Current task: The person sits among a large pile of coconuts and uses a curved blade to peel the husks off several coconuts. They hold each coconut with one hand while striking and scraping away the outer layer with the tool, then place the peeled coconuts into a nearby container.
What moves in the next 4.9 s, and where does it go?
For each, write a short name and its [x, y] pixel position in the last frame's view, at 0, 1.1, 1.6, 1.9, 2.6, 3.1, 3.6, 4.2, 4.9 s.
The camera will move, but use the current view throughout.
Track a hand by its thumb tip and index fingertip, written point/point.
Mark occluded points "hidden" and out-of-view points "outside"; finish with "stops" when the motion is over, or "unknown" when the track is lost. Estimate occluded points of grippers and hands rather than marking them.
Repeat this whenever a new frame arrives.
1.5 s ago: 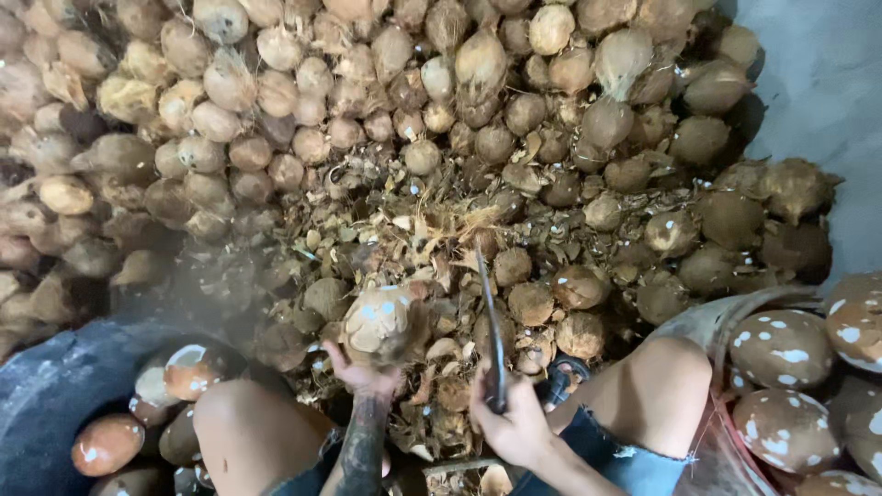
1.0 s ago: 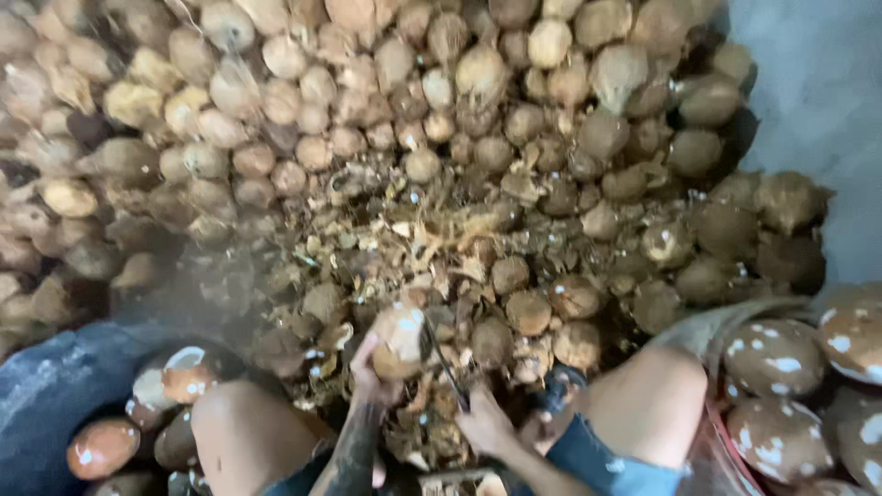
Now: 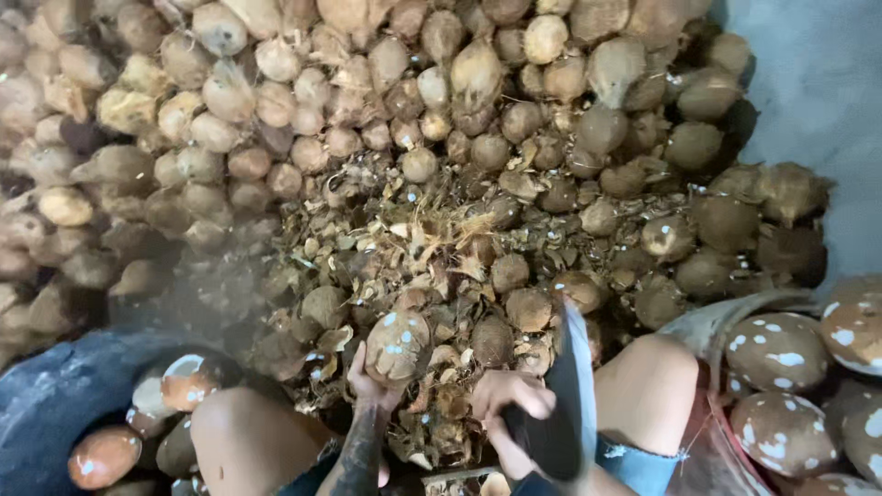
curved machete: [565, 400] [538, 356] [482, 347] [457, 374] [525, 321] [477, 342] [479, 381] [493, 359] [561, 385]
left hand: [363, 349]/[395, 333] [361, 346]/[394, 336] [359, 345]/[391, 332] [371, 356]/[386, 335] [344, 350]/[388, 334] [355, 339]/[396, 328] [361, 348]/[400, 340] [361, 342]/[402, 337] [375, 353]/[404, 343]
right hand: [484, 414]/[486, 419] [480, 406]/[481, 388] [468, 410]/[475, 425] [471, 434]/[471, 440] [472, 407]/[481, 409] [487, 400]/[509, 419] [482, 420]/[495, 436] [492, 427]/[492, 433] [482, 436]/[485, 440]

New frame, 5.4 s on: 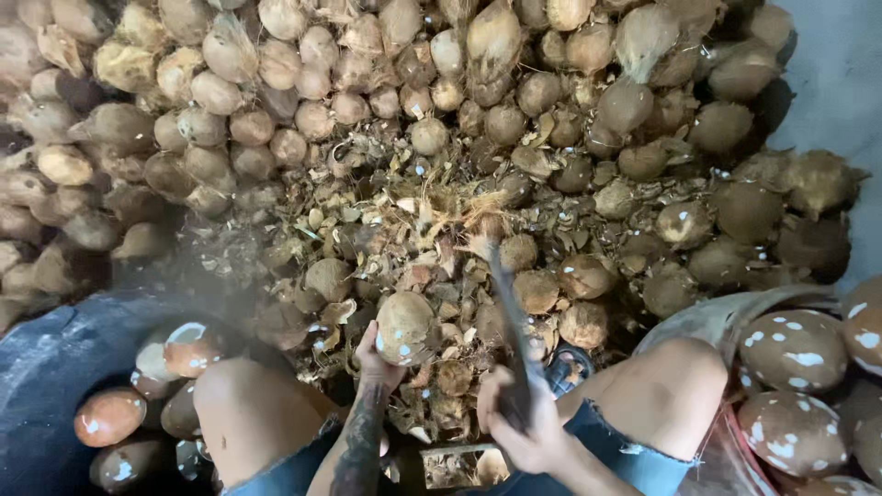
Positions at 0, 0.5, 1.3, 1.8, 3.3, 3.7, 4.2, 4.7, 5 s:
brown coconut: [407, 329] [408, 335] [403, 337] [401, 325] [400, 322] [395, 325] [391, 318] [389, 316] [374, 306]
curved machete: [513, 338] [449, 362] [472, 358] [457, 362] [483, 351] [462, 366] [455, 368] [559, 400] [453, 347]
left hand: [372, 328]/[400, 313] [375, 322]/[411, 315] [367, 316]/[408, 307] [364, 310]/[394, 303] [340, 325]/[398, 302] [367, 323]/[393, 305] [366, 323]/[380, 306] [365, 317]/[380, 303] [349, 320]/[371, 297]
right hand: [485, 417]/[487, 424] [471, 422]/[484, 423] [484, 409]/[492, 418] [456, 441]/[461, 431] [484, 399]/[494, 426] [467, 401]/[471, 409] [484, 427]/[472, 406] [467, 396]/[467, 400] [466, 392]/[472, 401]

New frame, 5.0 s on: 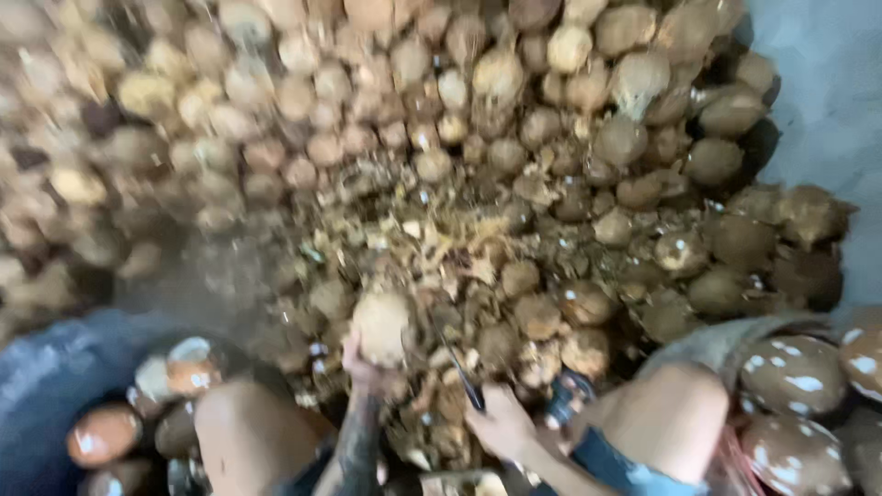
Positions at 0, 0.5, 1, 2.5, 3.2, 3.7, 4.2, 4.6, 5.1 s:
brown coconut: [383, 329] [394, 339] [388, 334] [389, 340] [398, 348] [404, 350] [398, 345] [388, 345] [390, 342]
curved machete: [462, 372] [443, 368] [488, 307] [445, 382] [455, 374] [563, 458] [552, 405] [479, 365] [460, 378]
left hand: [359, 342]/[380, 320] [377, 345]/[399, 325] [359, 336]/[376, 320] [350, 333]/[382, 319] [363, 336]/[400, 329] [370, 343]/[397, 334] [358, 336]/[399, 332] [350, 338]/[387, 331] [357, 346]/[389, 333]
right hand: [473, 419]/[480, 429] [465, 434]/[477, 440] [475, 444]/[483, 435] [462, 457]/[465, 446] [478, 435]/[482, 436] [492, 450]/[488, 453] [501, 437]/[501, 438] [491, 429]/[501, 440] [473, 443]/[489, 469]

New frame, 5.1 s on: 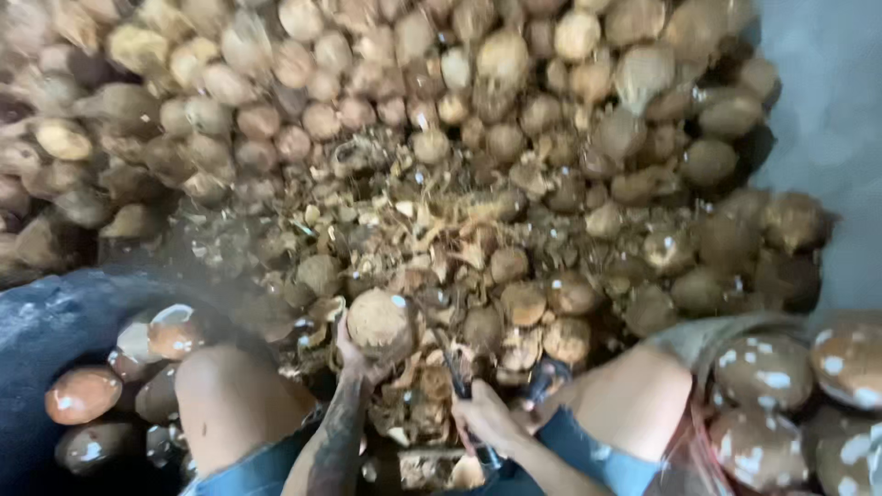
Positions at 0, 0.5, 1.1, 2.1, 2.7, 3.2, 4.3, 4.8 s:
brown coconut: [380, 324] [380, 327] [392, 332] [403, 335] stops
curved machete: [448, 361] [448, 369] [468, 373] [578, 449] [549, 442] [433, 359] [495, 346] [492, 357]
left hand: [348, 325]/[381, 315] [340, 321]/[374, 316] [359, 321]/[391, 323] [375, 325]/[403, 319] [366, 322]/[398, 318] [374, 323]/[402, 306] [384, 331]/[397, 315] [377, 326]/[406, 318]
right hand: [457, 424]/[471, 449] [467, 426]/[467, 432] [486, 426]/[488, 428] [477, 402]/[477, 417] [466, 408]/[463, 414] [455, 430]/[454, 427] [486, 424]/[486, 426] [492, 408]/[500, 421]

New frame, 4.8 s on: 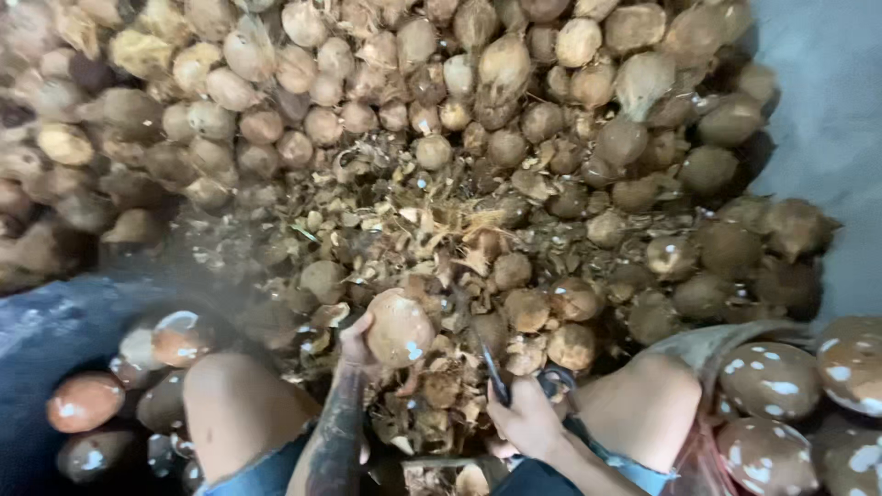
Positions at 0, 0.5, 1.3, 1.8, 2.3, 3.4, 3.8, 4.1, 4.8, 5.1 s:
curved machete: [487, 355] [438, 363] [562, 400] [465, 369] [452, 357] [449, 392] [486, 370] [440, 366] [457, 363] [446, 369]
left hand: [371, 323]/[400, 315] [387, 324]/[405, 317] [366, 322]/[394, 320] [341, 319]/[385, 310] [348, 318]/[388, 310] [369, 320]/[391, 313] [362, 322]/[389, 323] stops
right hand: [486, 405]/[493, 419] [471, 419]/[463, 416] [479, 473]/[484, 450] [459, 430]/[475, 436] [453, 447]/[467, 436] [465, 428]/[467, 421] [476, 408]/[490, 414] [466, 421]/[466, 409] [460, 419]/[464, 433] [468, 426]/[468, 432]

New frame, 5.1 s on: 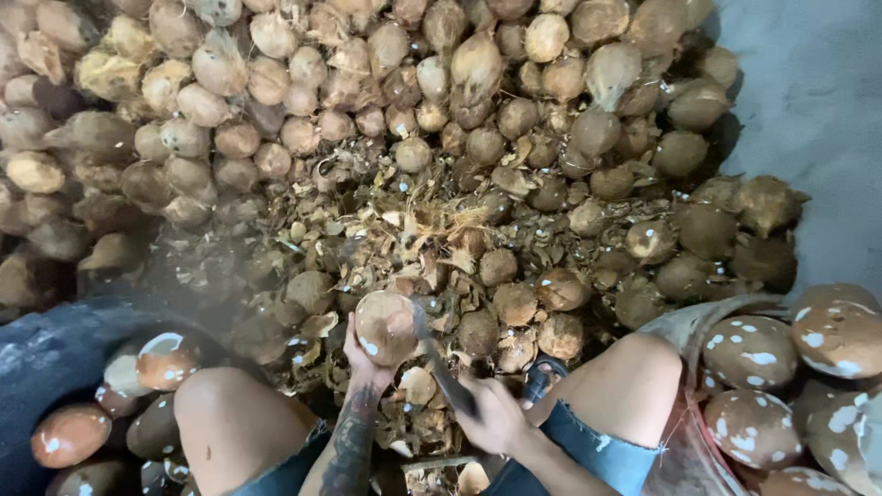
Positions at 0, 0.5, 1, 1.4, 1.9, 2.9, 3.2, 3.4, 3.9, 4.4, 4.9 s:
brown coconut: [387, 328] [380, 346] [382, 341] [380, 341] [382, 352] [399, 357] [399, 363] [409, 360] [404, 348] [404, 343] [398, 337]
curved machete: [441, 365] [508, 341] [468, 356] [448, 396] [468, 395] [426, 411] [443, 366] [428, 394] [454, 419] [450, 422] [443, 354]
left hand: [352, 322]/[386, 314] [348, 325]/[395, 323] [343, 330]/[388, 318] [342, 337]/[374, 320] [338, 338]/[388, 315] [370, 327]/[395, 327] [378, 328]/[410, 334] [392, 328]/[407, 336] [379, 333]/[400, 334] [381, 330]/[400, 327] [371, 324]/[399, 323]
right hand: [467, 419]/[467, 425] [472, 427]/[483, 422] [469, 437]/[469, 445] [435, 422]/[450, 426] [472, 434]/[476, 447] [487, 436]/[475, 417] [487, 420]/[480, 411] [503, 429]/[494, 413] [491, 441]/[494, 417] [475, 426]/[481, 411] [487, 402]/[481, 394]

